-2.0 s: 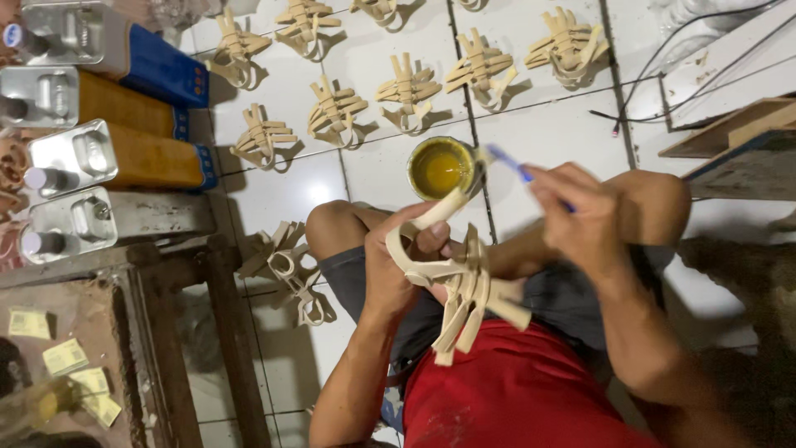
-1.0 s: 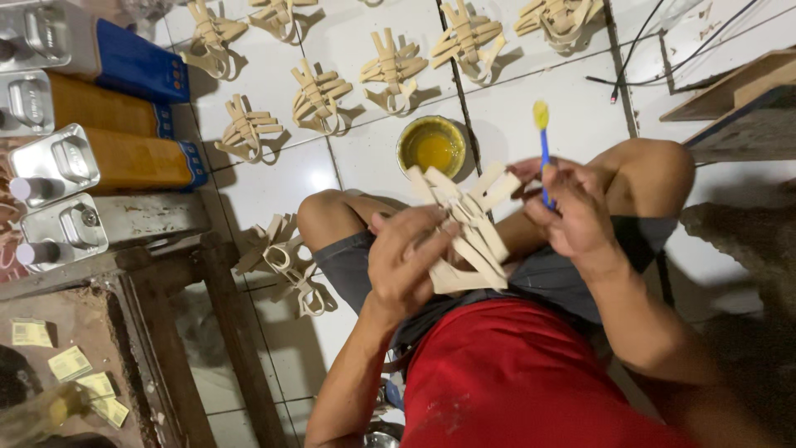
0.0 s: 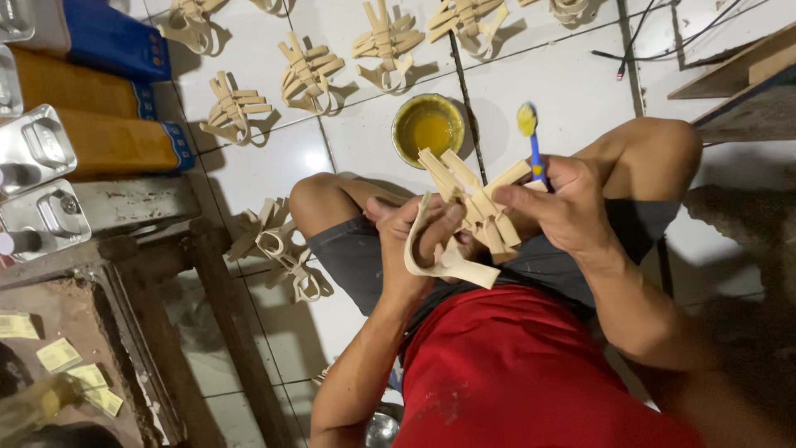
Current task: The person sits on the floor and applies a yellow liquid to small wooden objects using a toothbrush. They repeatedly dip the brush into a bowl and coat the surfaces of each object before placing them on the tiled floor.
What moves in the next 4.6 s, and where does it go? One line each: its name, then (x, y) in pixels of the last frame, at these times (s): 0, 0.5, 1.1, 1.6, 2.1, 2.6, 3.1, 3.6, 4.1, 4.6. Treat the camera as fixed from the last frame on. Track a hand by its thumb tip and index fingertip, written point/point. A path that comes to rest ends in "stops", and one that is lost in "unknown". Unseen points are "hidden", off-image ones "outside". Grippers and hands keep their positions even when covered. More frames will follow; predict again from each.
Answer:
blue and yellow toothbrush: (535, 149) (542, 138) (525, 136) (534, 129) (531, 135) (527, 145) (530, 141) (547, 171) (507, 175) (475, 188)
beige woven strap piece: (468, 214) (472, 209) (466, 202) (462, 207) (463, 208) (462, 206) (458, 208) (449, 219) (439, 233) (460, 262)
left hand: (455, 215)/(458, 203) (460, 209)/(461, 205) (468, 199)/(474, 193) (457, 200)/(464, 199) (469, 205)/(472, 196) (472, 196)/(474, 195) (452, 200)/(442, 191) (407, 202)/(409, 188) (416, 221)/(399, 194) (463, 255)/(469, 242)
right hand: (500, 194)/(500, 180) (506, 182)/(506, 174) (504, 172)/(504, 177) (505, 164)/(512, 178) (504, 166)/(516, 180) (500, 170)/(514, 181) (501, 168)/(511, 184) (514, 192)/(515, 197) (487, 212)/(477, 203) (473, 215)/(469, 205)

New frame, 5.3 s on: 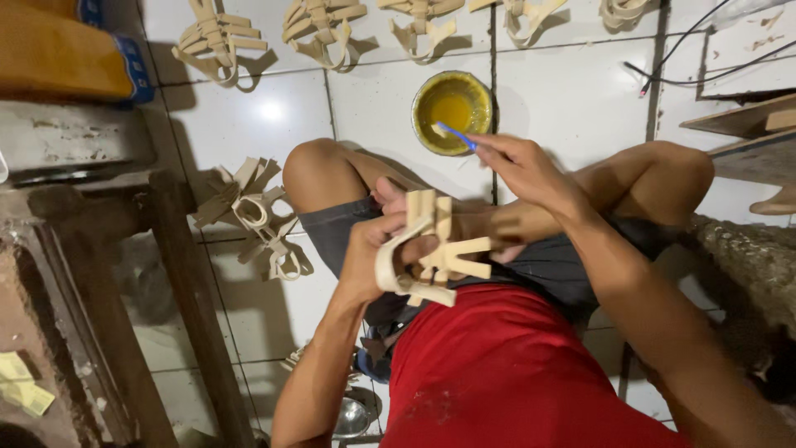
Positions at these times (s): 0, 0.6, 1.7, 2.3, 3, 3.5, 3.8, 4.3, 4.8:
blue and yellow toothbrush: (463, 138) (581, 116) (542, 186) (525, 197) (523, 199) (520, 177) (558, 218) (540, 197) (530, 188)
beige woven strap piece: (430, 251) (425, 256) (462, 268) (458, 265) (457, 244) (462, 249) (462, 234) (471, 246) (464, 246)
left hand: (434, 243)/(435, 234) (431, 247)/(435, 230) (462, 263)/(484, 221) (458, 257)/(471, 204) (473, 238)/(470, 206) (472, 245)/(472, 214) (469, 226)/(462, 199) (459, 250)/(472, 220) (480, 249)/(478, 208)
right hand: (480, 161)/(470, 150) (589, 140)/(585, 129) (556, 200)/(544, 190) (559, 211)/(549, 194) (555, 214)/(549, 191) (552, 192)/(544, 177) (543, 233)/(533, 210) (519, 227)/(524, 218) (560, 202)/(545, 185)

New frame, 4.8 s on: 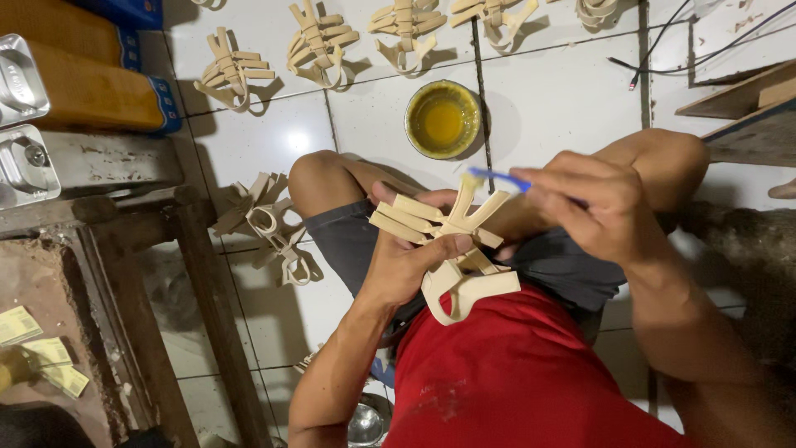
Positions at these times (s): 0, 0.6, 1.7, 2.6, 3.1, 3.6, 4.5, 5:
blue and yellow toothbrush: (507, 179) (520, 189) (518, 167) (537, 160) (513, 172) (512, 155) (528, 185) (526, 144)
beige woven strap piece: (450, 239) (440, 235) (415, 206) (423, 204) (419, 200) (416, 198) (406, 203) (394, 209)
left hand: (465, 240)/(463, 202) (452, 235)/(455, 195) (410, 195)/(413, 162) (438, 197)/(444, 177) (434, 190)/(437, 172) (436, 193)/(443, 189) (412, 188)/(447, 182) (397, 199)/(432, 187)
right hand: (537, 190)/(521, 175) (548, 195)/(533, 181) (524, 184)/(519, 163) (530, 183)/(531, 152) (514, 197)/(501, 182) (523, 187)/(516, 162) (546, 195)/(540, 173) (540, 168)/(532, 145)

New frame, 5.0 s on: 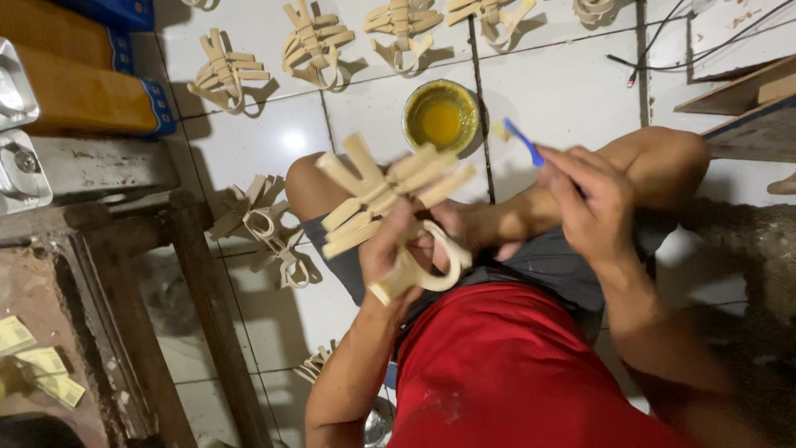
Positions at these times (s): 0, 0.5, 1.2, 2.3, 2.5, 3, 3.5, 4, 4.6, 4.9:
blue and yellow toothbrush: (526, 144) (466, 124) (492, 172) (514, 172) (547, 90) (502, 40) (493, 151) (504, 117) (492, 142) (402, 193)
beige woven strap piece: (393, 212) (322, 221) (378, 189) (479, 101) (514, 14) outside outside stops
beige woven strap piece: (249, 209) (249, 209) (249, 209) (249, 209) (249, 209) (249, 209) (249, 209) (249, 209) (249, 212) (357, 218)
left hand: (396, 202)/(432, 189) (369, 225)/(363, 197) (438, 189)/(426, 182) (461, 184)/(456, 158) (468, 218)/(462, 211) (472, 217)/(463, 216) (418, 209)/(413, 212) (241, 249)/(232, 241) (230, 213)/(222, 206) (334, 207)/(313, 187)
right hand: (540, 169)/(531, 146) (487, 134)/(482, 127) (514, 178)/(503, 160) (511, 171)/(507, 151) (533, 94)/(536, 75) (500, 52)/(507, 27) (488, 157)/(487, 149) (488, 130)/(488, 135) (473, 157)/(468, 151) (390, 210)/(382, 191)

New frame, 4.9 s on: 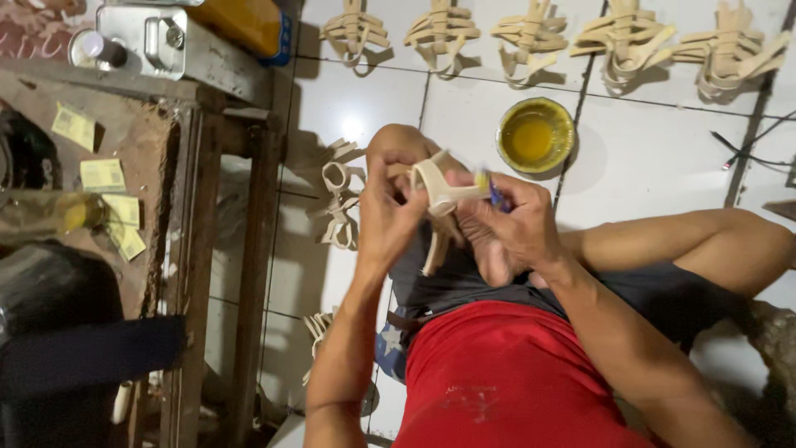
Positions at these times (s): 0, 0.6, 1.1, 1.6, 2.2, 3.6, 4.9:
blue and yellow toothbrush: (491, 192) (543, 213) (591, 222) (584, 190) (622, 184) (639, 188) (566, 171)
beige woven strap piece: (435, 202) (517, 206) (546, 208) (555, 208) (560, 223) (531, 195) (454, 241)
left hand: (422, 182)/(411, 157) (502, 189)/(497, 206) (525, 174)/(523, 186) (543, 194)/(541, 202) (567, 226)/(567, 213) (480, 194)/(479, 164) (422, 238)/(426, 227)
right hand: (475, 203)/(471, 184) (534, 207)/(539, 188) (556, 225)/(564, 210) (555, 207)/(579, 177) (576, 211)/(582, 200) (580, 203)/(576, 198) (574, 174)/(573, 171)

